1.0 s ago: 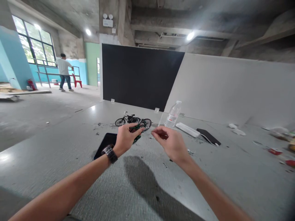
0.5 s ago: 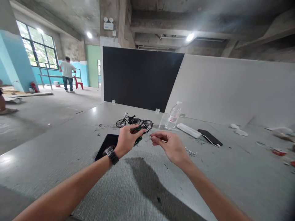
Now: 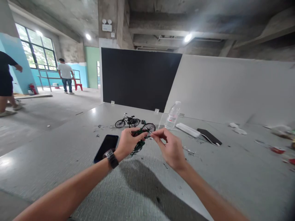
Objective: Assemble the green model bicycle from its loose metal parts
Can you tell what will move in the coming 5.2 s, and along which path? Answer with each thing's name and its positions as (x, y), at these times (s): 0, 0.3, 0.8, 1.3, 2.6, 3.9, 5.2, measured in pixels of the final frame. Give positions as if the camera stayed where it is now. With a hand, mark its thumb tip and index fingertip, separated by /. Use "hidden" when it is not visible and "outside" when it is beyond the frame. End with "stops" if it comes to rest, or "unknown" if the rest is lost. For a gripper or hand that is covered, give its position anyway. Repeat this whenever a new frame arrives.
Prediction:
green model bicycle: (142, 134) (142, 135) (143, 135) (143, 136) (143, 135) (145, 140) (144, 138)
left hand: (147, 133)/(146, 135) (148, 133)/(147, 134) (149, 134)/(148, 135) (148, 137)/(147, 135) (147, 136)/(147, 134) (148, 140)/(152, 136) (149, 139)/(148, 136)
right hand: (153, 134)/(153, 135) (154, 134)/(153, 135) (154, 135)/(154, 136) (155, 136)/(153, 137) (155, 137)/(153, 138) (156, 140)/(154, 134) (154, 141)/(151, 138)

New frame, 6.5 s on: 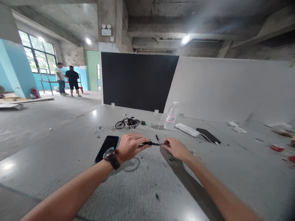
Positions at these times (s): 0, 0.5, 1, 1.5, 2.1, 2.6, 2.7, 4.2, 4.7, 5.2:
green model bicycle: (146, 144) (146, 143) (146, 143) (146, 146) (145, 143) (141, 138) (141, 138) (141, 138) (144, 140) (145, 143)
short black-handled metal tool: (157, 138) (157, 138) (157, 138) (157, 138) (157, 138) (158, 141) (158, 142) (162, 143) stops
left hand: (150, 146)/(150, 142) (148, 145)/(149, 142) (147, 144)/(149, 141) (147, 146)/(149, 143) (146, 145)/(148, 141) (142, 139)/(144, 136) (142, 139)/(143, 135) (145, 141)/(145, 137) (146, 142)/(145, 138) (149, 145)/(147, 141)
right hand: (163, 145)/(165, 145) (164, 139)/(165, 142) (178, 138)/(177, 138) (174, 148)/(175, 149) (173, 149)/(174, 150) (159, 143)/(156, 141) (160, 144)/(156, 141) (181, 145)/(181, 144) unknown

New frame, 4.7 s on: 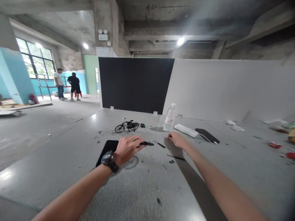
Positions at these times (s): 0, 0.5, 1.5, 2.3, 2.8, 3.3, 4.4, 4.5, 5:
green model bicycle: (143, 144) (145, 146) (145, 146) (144, 142) (144, 144) (144, 145) (143, 143) (142, 141) (136, 133)
left hand: (145, 146)/(144, 142) (148, 148)/(147, 145) (147, 148)/(147, 144) (145, 144)/(146, 140) (143, 145)/(145, 140) (144, 146)/(147, 142) (142, 144)/(144, 140) (141, 143)/(143, 139) (136, 134)/(137, 130)

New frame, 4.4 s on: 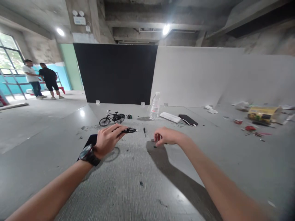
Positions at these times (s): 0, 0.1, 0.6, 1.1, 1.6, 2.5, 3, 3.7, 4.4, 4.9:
green model bicycle: (126, 131) (125, 129) (118, 121) (122, 126) (126, 132) (124, 135) (125, 142) (125, 140) (130, 135) (131, 136)
left hand: (125, 132)/(127, 128) (124, 131)/(126, 127) (118, 123)/(120, 119) (123, 128)/(124, 123) (131, 133)/(130, 129) (133, 131)/(131, 130) (133, 135)/(131, 123) (131, 134)/(127, 138) (132, 134)/(130, 136) (133, 136)/(131, 138)
right hand: (157, 145)/(157, 143) (154, 150)/(154, 147) (146, 147)/(147, 148) (148, 127)/(149, 129) (138, 127)/(136, 130) (131, 136)/(130, 134) (135, 131)/(137, 129) (135, 130)/(138, 127) (134, 138)/(134, 132) (134, 140)/(134, 134)

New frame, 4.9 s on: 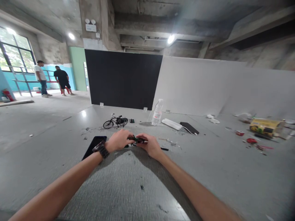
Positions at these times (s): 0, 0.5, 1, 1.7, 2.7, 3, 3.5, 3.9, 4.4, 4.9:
left hand: (135, 140)/(133, 142) (134, 140)/(130, 143) (133, 140)/(127, 144) (132, 140)/(127, 143) (132, 140)/(127, 140) (131, 140)/(126, 141) (132, 140)/(129, 137) (132, 141)/(134, 130) (131, 140)/(132, 135) (132, 140)/(133, 134)
right hand: (136, 144)/(136, 139) (163, 132)/(163, 132) (156, 144)/(156, 144) (139, 134)/(136, 136) (134, 132)/(128, 135) (132, 134)/(128, 131) (136, 135)/(134, 136) (135, 133)/(135, 130) (131, 136)/(130, 134) (158, 144)/(158, 144)

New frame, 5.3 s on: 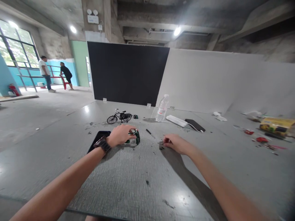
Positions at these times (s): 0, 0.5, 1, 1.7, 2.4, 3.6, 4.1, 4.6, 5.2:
small black-handled screwdriver: (166, 143) (159, 140) (163, 137) hidden hidden (144, 136) (142, 137) stops
right hand: (165, 144)/(166, 145) (158, 138)/(156, 140) (165, 136)/(160, 136) (156, 136)/(152, 136) (157, 135)/(153, 137) (145, 136)/(139, 134) (143, 135)/(138, 134) (143, 135)/(138, 134) (142, 138)/(138, 136)

